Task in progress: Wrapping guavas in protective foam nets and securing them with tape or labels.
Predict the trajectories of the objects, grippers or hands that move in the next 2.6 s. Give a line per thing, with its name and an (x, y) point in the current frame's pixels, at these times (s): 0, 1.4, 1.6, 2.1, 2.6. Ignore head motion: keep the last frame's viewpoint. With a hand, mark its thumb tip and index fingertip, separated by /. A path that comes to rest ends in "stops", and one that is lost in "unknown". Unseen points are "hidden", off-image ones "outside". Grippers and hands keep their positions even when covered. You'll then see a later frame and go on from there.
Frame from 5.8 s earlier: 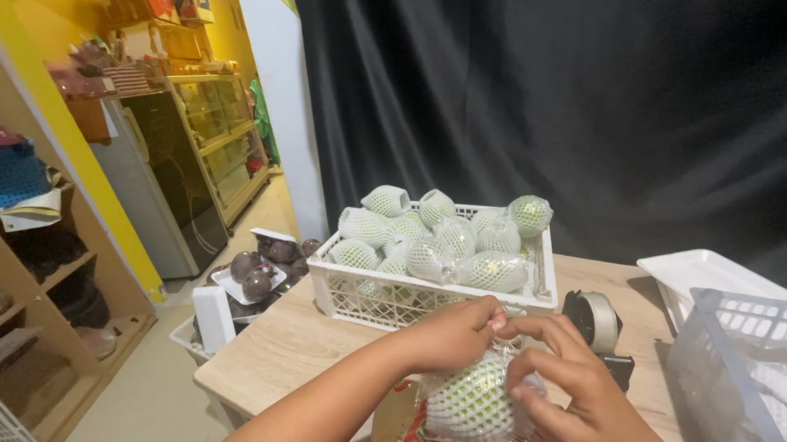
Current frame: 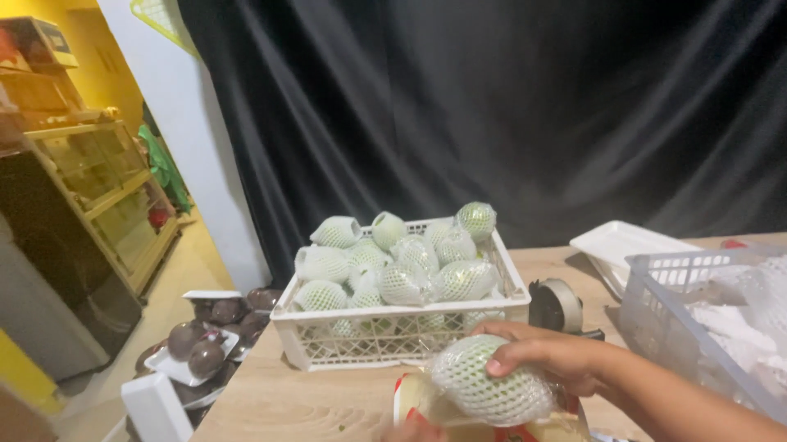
large guava in foam net and cling film: (489, 381) (491, 363) (493, 365) (497, 371) (492, 364)
blue-handled scissors: hidden (652, 438) outside outside (515, 435)
left hand: (450, 401)/(422, 398) (480, 413)/(491, 320) (478, 413)/(492, 324) (481, 417)/(497, 329) (474, 409)/(490, 321)
right hand: (491, 372)/(466, 352) outside/(657, 438) outside outside/(573, 424) outside/(498, 411)

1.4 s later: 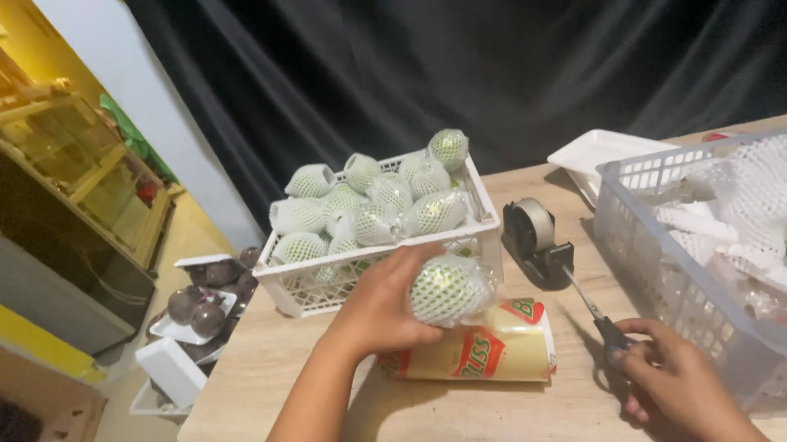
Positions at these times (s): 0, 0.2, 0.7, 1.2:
blue-handled scissors: (611, 334) (599, 365) (540, 350) (479, 349)
right hand: (617, 355)/(616, 334) (619, 403)/(604, 344) (569, 374)/(533, 332) (499, 371)/(464, 330)

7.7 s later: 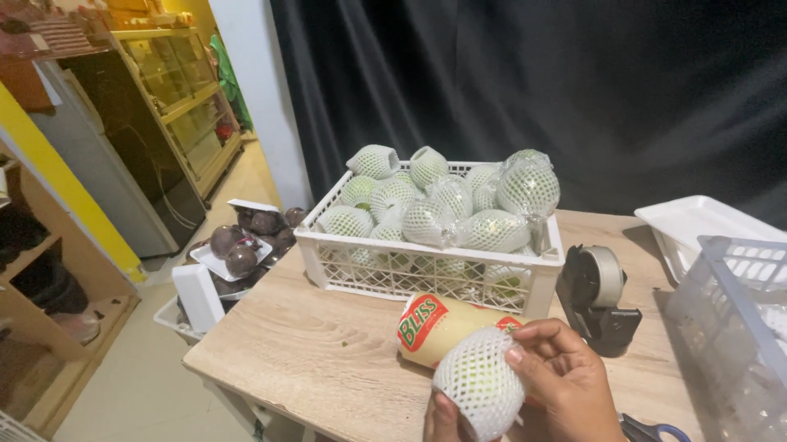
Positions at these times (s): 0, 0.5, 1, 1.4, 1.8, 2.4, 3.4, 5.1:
guava in white foam net: (481, 382) (467, 384) (481, 369) (479, 371) (473, 388) (477, 381) (463, 401) (435, 422)
right hand: (510, 355)/(519, 342) (475, 432)/(480, 327) (477, 412)/(496, 323) (476, 415)/(489, 332) (507, 364)/(510, 364) (515, 353)/(525, 360) outside/(457, 359) outside/(429, 398)

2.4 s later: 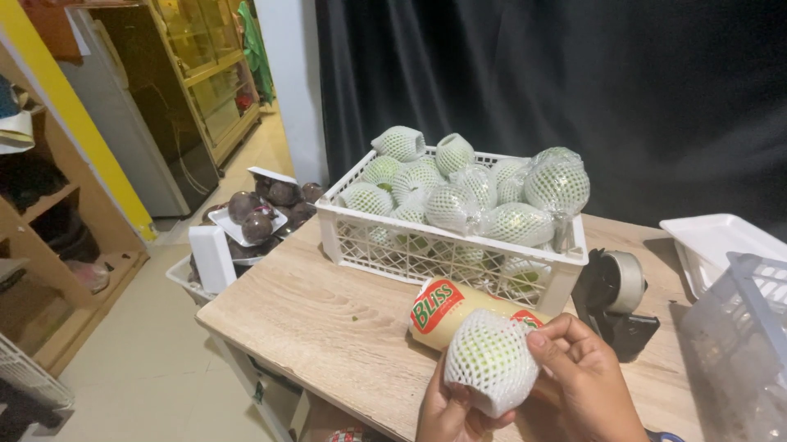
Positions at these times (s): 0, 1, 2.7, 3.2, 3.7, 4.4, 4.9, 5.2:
guava in white foam net: (491, 361) (477, 377) (444, 396) (594, 327) (680, 298) (688, 297) (672, 297) (672, 297)
Bliss cling film roll: (489, 317) (489, 317) (489, 317) (489, 317) (523, 342) (523, 345) (519, 359) (518, 359)
left hand: (459, 381)/(466, 338) (460, 392)/(459, 347) (427, 378)/(417, 348) (440, 364)/(424, 321) (534, 328)/(540, 316) (536, 323)/(531, 324) (542, 369)/(532, 359) (531, 390)/(515, 368)
right hand: (532, 338)/(541, 346) (478, 426)/(475, 337) (462, 422)/(444, 370) (611, 365)/(587, 283) (725, 309)/(685, 269) (733, 307)/(695, 267) (715, 305)/(676, 272) (718, 306)/(679, 270)

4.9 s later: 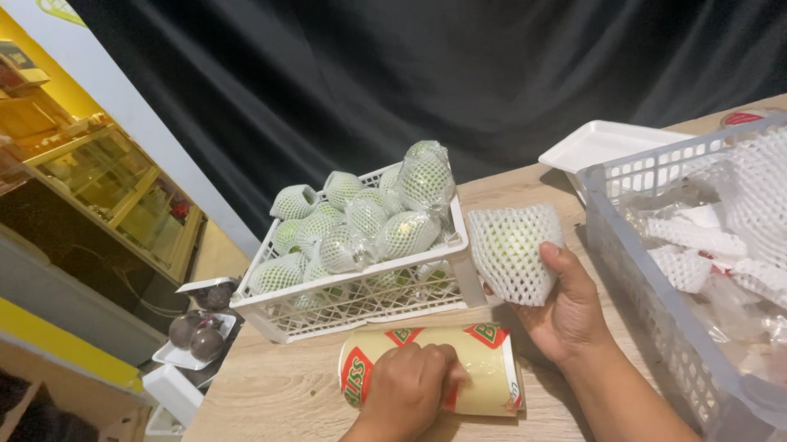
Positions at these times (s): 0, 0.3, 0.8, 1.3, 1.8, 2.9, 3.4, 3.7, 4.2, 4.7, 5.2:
guava in white foam net: (516, 252) (515, 253) (510, 253) (513, 248) (517, 246) (439, 331) (432, 374) (428, 408) (431, 425) (447, 433) (430, 413)
Bliss cling film roll: (430, 370) (433, 368) (439, 361) (440, 380) (434, 363) (441, 405) (448, 380) stops
left hand: (456, 367)/(445, 361) (457, 391)/(436, 377) (457, 331)/(438, 332) (423, 385)/(406, 379) (438, 320)/(419, 330) (442, 388)/(430, 404) unknown
right hand: (542, 248)/(517, 224) (541, 249)/(517, 222) (537, 247)/(512, 222) (536, 247)/(513, 217) (541, 243)/(521, 218) (437, 348)/(432, 300) (438, 419)/(408, 347) outside/(399, 377) outside/(403, 403) (447, 344)/(419, 360) (455, 439)/(440, 345)

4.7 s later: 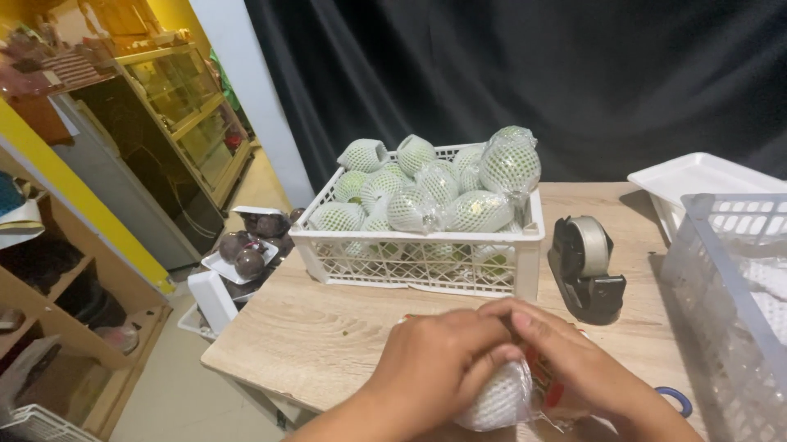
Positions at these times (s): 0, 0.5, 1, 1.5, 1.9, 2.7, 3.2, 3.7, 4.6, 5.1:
guava in white foam net: (494, 393) (478, 373) (478, 370) (473, 365) (471, 383) (477, 344) (459, 309) (492, 317) (488, 298) (490, 311)
Bliss cling film roll: (498, 362) (498, 362) (498, 362) (498, 362) (498, 362) (498, 362) (476, 376) (484, 379) stops
left hand: (516, 352)/(508, 347) (504, 318)/(493, 328) (500, 315)/(492, 326) (498, 310)/(486, 325) (498, 329)/(495, 338) (479, 293)/(481, 274) (472, 397)/(419, 343) (499, 356)/(457, 301) (494, 308)/(480, 291) (471, 306)/(467, 283)
right hand: (512, 315)/(474, 324) (498, 400)/(506, 313) (526, 363)/(533, 319) (524, 363)/(523, 358) (620, 270)/(628, 261) (489, 369)/(439, 347) (468, 342)/(433, 286) (488, 292)/(484, 296) (484, 355)/(473, 252) (493, 350)/(497, 273)

